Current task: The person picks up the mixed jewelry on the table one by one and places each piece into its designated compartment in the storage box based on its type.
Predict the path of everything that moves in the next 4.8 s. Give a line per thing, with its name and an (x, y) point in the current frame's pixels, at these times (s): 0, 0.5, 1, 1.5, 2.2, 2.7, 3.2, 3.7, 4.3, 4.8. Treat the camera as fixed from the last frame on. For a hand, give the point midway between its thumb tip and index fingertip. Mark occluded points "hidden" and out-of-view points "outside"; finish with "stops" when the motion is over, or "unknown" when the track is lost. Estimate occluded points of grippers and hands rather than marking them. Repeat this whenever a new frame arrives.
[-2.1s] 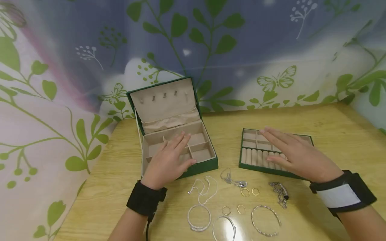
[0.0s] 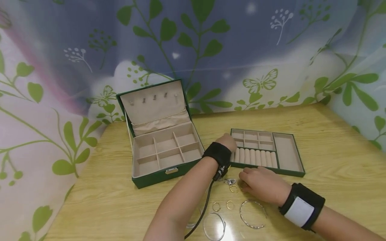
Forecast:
gold ring: hidden hidden hidden hidden (244, 177) (243, 158) (238, 150) (235, 151) (234, 154) hidden
left hand: (229, 144) (228, 138) (228, 138) (228, 137) (228, 136) (228, 136) (228, 137) (227, 137) (227, 139) (228, 141)
right hand: (241, 183) (239, 181) (240, 177) (239, 176) (242, 172) (242, 157) (239, 149) (236, 150) (237, 152) (234, 154)

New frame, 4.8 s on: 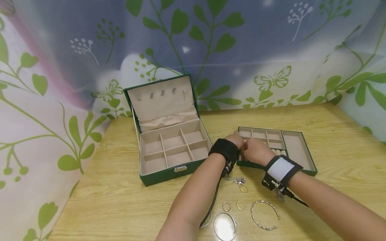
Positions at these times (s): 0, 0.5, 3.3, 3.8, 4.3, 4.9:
right hand: (244, 153) (240, 153) (243, 158) (237, 176) (236, 184) (237, 186)

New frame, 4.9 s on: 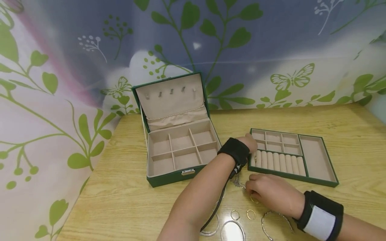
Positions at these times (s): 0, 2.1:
gold ring: (254, 199) (269, 156)
right hand: (248, 193) (265, 156)

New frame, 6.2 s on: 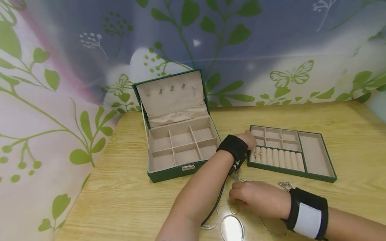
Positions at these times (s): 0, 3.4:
pale gold ring: (234, 209) (266, 153)
right hand: (235, 201) (265, 152)

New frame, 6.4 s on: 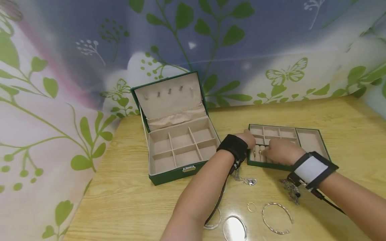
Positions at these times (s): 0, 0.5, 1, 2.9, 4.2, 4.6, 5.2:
thin gold ring: (252, 207) (252, 207) (252, 207) (262, 174) (275, 151) hidden hidden
right hand: (263, 152) (243, 193) (244, 202) (257, 171) (271, 150) (270, 152) (270, 153)

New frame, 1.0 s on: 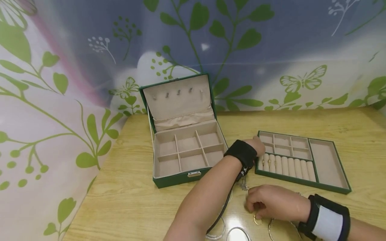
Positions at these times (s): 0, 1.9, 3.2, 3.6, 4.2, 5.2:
thin gold ring: (258, 220) (273, 185) (286, 161) hidden hidden hidden
right hand: (251, 213) (267, 181) (282, 159) (281, 161) (280, 162) (278, 163)

